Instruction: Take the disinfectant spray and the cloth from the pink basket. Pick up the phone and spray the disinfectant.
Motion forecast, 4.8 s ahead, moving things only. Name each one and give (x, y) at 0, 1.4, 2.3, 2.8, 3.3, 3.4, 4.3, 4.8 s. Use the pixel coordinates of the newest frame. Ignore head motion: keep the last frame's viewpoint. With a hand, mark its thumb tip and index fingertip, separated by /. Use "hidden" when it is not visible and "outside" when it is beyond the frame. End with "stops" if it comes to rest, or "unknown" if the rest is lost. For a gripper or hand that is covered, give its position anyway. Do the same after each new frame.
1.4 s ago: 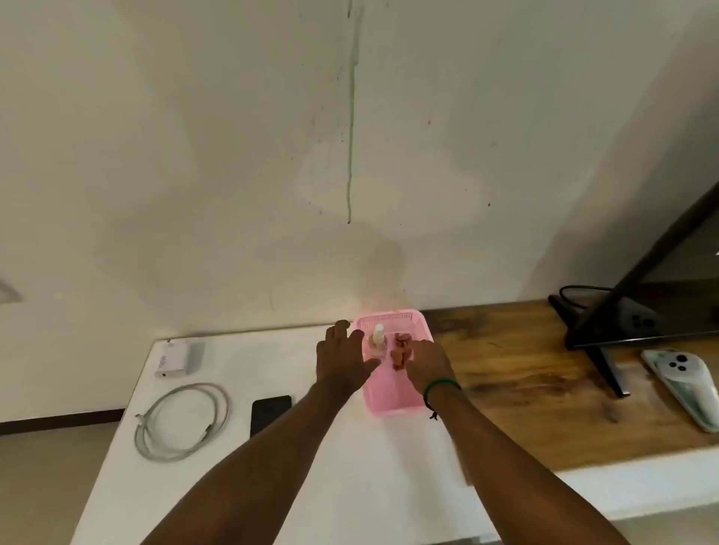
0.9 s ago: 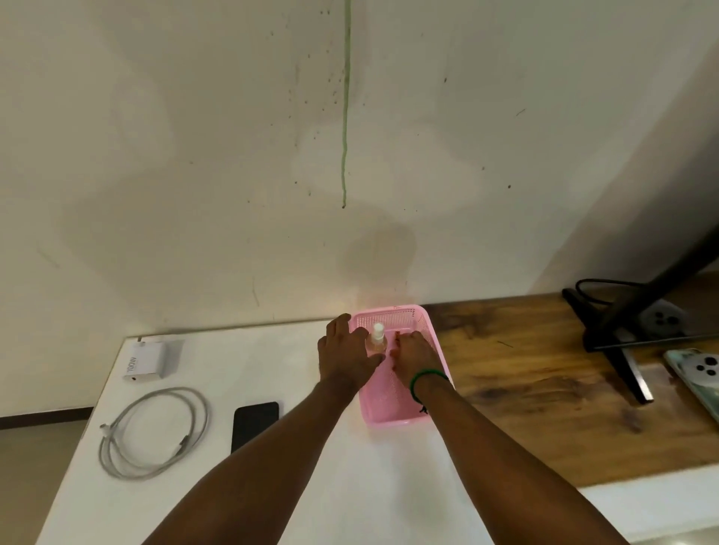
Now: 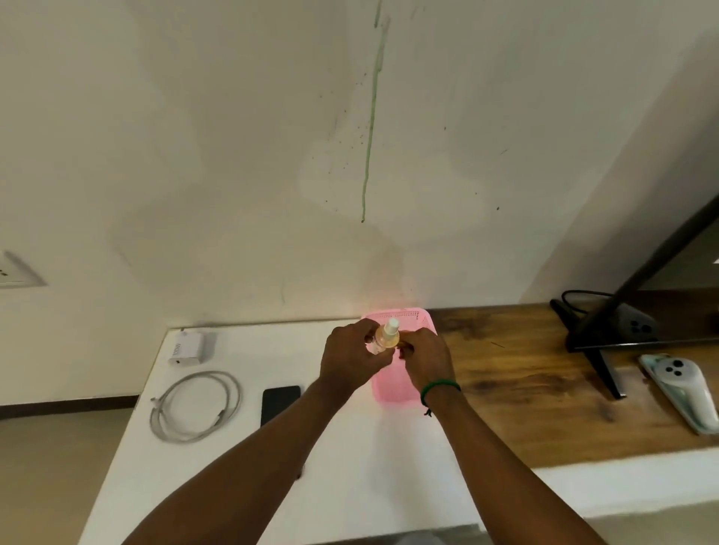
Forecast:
small spray bottle with yellow liquid: (386, 336) (368, 461) (357, 462) (358, 461) (362, 458) stops
small orange cloth: (404, 347) (404, 464) hidden hidden (409, 466) stops
clear spray bottle cap: (392, 326) (372, 450) (369, 450) (368, 450) (365, 414) (375, 399) (444, 463) (446, 461)
left hand: (392, 350)/(381, 335) (377, 473)/(363, 453) (377, 458)/(374, 451) (370, 458)/(372, 459) (376, 454)/(368, 445) (376, 455)/(366, 443) (378, 467)/(365, 443) (377, 468)/(364, 443)
right hand: (408, 343)/(397, 342) (407, 465)/(403, 449) (357, 446)/(371, 445) (363, 445)/(371, 449) (360, 414)/(362, 400) (367, 398)/(368, 380) (441, 465)/(444, 452) (439, 471)/(448, 446)

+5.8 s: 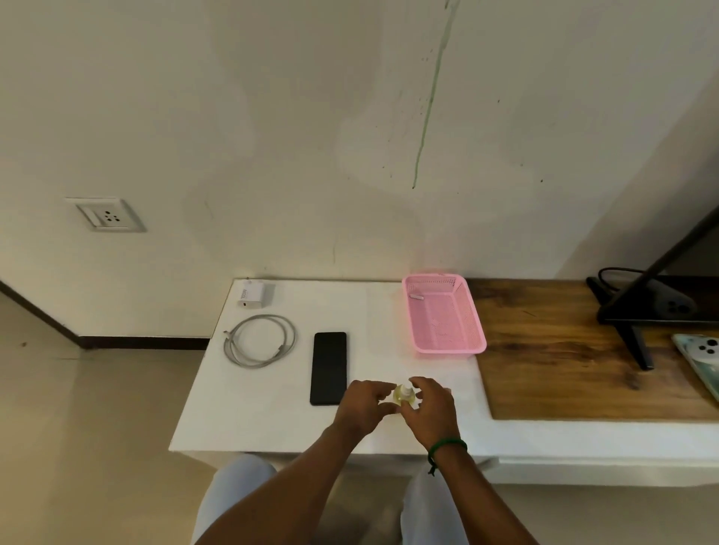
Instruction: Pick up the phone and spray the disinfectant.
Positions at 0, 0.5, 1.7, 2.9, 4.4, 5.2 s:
small spray bottle with yellow liquid: (404, 394) (406, 397) (406, 397) (406, 397) (403, 393) (423, 358)
black smartphone: (329, 367) (329, 367) (328, 362) (320, 379) (334, 378) (343, 368)
left hand: (405, 405)/(398, 390) (297, 351)/(303, 364) (311, 337)/(323, 361) (283, 352)/(333, 358) (335, 365)/(352, 365) (307, 335)/(356, 347)
right hand: (397, 402)/(409, 379) (344, 351)/(348, 337) (332, 362)/(337, 365) (343, 388)/(341, 401) (387, 403)/(402, 381) (410, 356)/(446, 315)

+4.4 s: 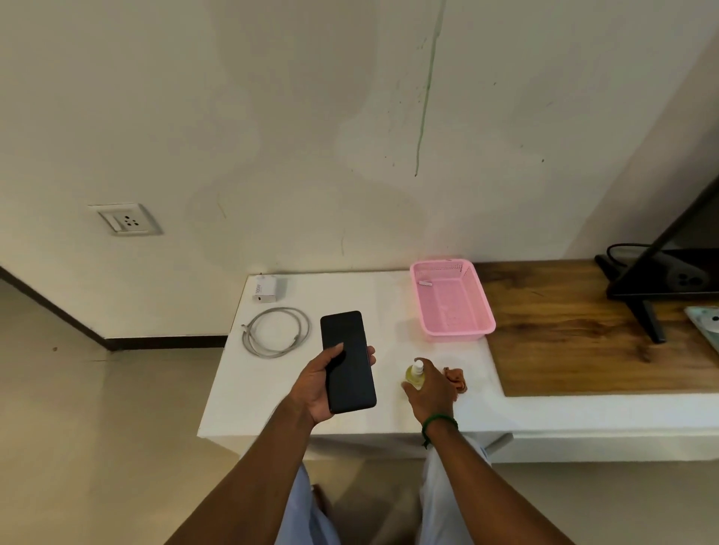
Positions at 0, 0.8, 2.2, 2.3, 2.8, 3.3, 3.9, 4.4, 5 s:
small spray bottle with yellow liquid: (416, 374) (431, 332) (393, 356) (392, 353) (390, 363) (393, 357) (395, 346) (386, 345) (386, 337)
black smartphone: (348, 361) (356, 351) (364, 352) stops
left hand: (349, 347)/(365, 348) (321, 320)/(368, 331) (323, 314)/(383, 323) (322, 314)/(381, 321) (323, 315)/(382, 323) (322, 315)/(383, 321) (321, 314)/(381, 320) (321, 315)/(380, 325) (323, 314)/(379, 318)
right hand: (401, 383)/(414, 362) (419, 330)/(451, 290) (370, 341)/(382, 295) (372, 338)/(379, 297) (367, 358)/(372, 316) (373, 340)/(391, 301) (361, 342)/(376, 297) (360, 356)/(371, 301) (373, 349)/(370, 301)

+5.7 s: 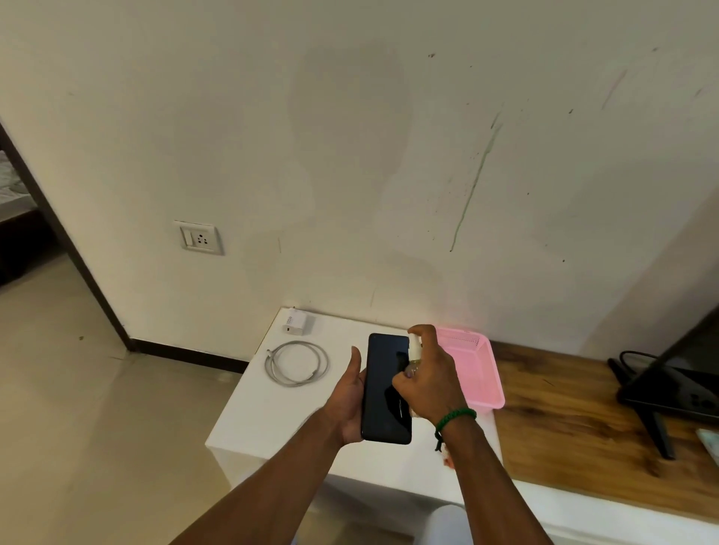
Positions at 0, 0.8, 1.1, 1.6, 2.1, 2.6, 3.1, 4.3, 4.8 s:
small spray bottle with yellow liquid: (412, 364) (424, 367) (413, 402) (418, 411) (382, 421) (394, 387) (383, 361) (437, 395) (429, 416)
black smartphone: (386, 388) (382, 382) (381, 379) (377, 368) (378, 370) (378, 376) (374, 394) (368, 382) (366, 386)
left hand: (355, 349)/(402, 364) (351, 345)/(399, 362) (348, 342)/(400, 360) (343, 332)/(392, 349) (345, 335)/(396, 353) (347, 340)/(394, 360) (355, 348)/(398, 366) (340, 345)/(381, 363) (338, 351)/(376, 368)
right hand: (400, 374)/(406, 336) (407, 378)/(418, 336) (397, 411)/(404, 370) (395, 418)/(411, 376) (367, 427)/(374, 385) (383, 396)/(390, 355) (378, 374)/(379, 344) (416, 396)/(446, 363) (411, 418)/(438, 389)

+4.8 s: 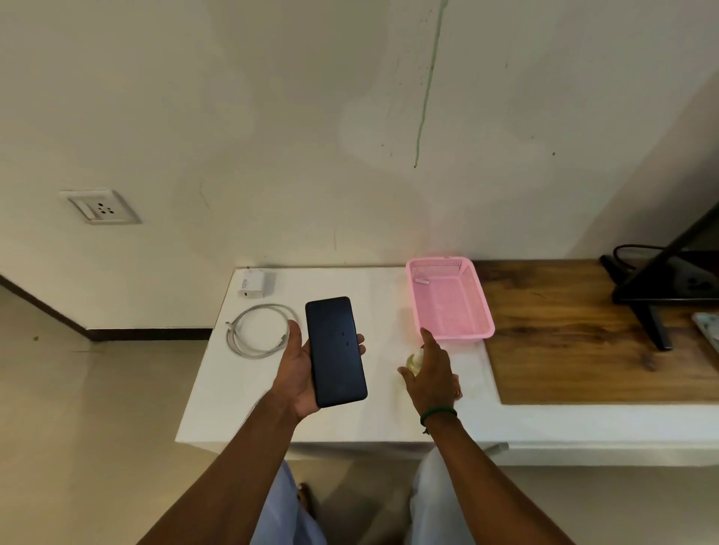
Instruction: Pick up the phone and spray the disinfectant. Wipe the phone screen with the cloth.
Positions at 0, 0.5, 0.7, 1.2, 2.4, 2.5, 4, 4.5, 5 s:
small orange cloth: (456, 387) (456, 387) (453, 387) (444, 388) (468, 307) (449, 298) hidden hidden hidden
black smartphone: (336, 351) (339, 352) (339, 351) (349, 350) (357, 354) (361, 358) (363, 388) (362, 389) (357, 403)
left hand: (294, 320)/(345, 327) (298, 320)/(348, 328) (299, 319)/(349, 327) (306, 317)/(359, 325) (314, 317)/(370, 327) (317, 320)/(375, 329) (336, 351)/(386, 366) (337, 351)/(386, 373) (340, 349)/(386, 363)
right hand: (394, 369)/(420, 333) (393, 370)/(422, 331) (397, 364)/(434, 330) (442, 383)/(450, 383) (460, 302)/(463, 298) (445, 293)/(446, 284) (355, 319)/(354, 329) (366, 313)/(367, 323) (336, 327)/(333, 327)

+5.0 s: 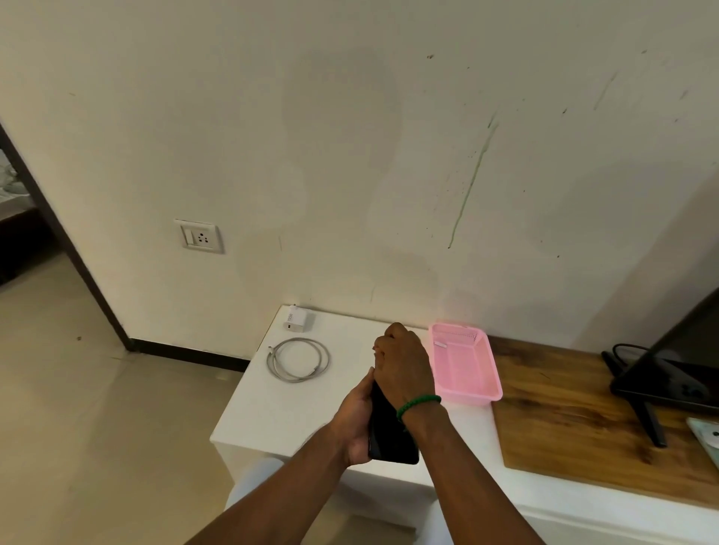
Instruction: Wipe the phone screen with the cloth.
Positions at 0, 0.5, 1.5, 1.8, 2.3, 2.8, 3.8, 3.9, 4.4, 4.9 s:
black smartphone: (388, 416) (394, 401) (394, 395) (397, 386) (393, 395) (393, 393) (383, 411) (386, 408) (390, 407) (394, 356)
left hand: (382, 367)/(414, 389) (374, 370)/(410, 390) (376, 363)/(414, 382) (376, 356)/(416, 372) (382, 357)/(420, 374) (381, 356)/(417, 373) (396, 359)/(422, 372) (392, 357)/(422, 373) (386, 355)/(419, 374) (384, 357)/(415, 373)
right hand: (384, 348)/(378, 350) (414, 342)/(411, 351) (421, 340)/(417, 349) (437, 342)/(431, 349) (401, 337)/(399, 347) (404, 339)/(400, 350) (389, 354)/(383, 363) (391, 350)/(387, 356) (394, 345)/(391, 354) (380, 379)/(380, 383)

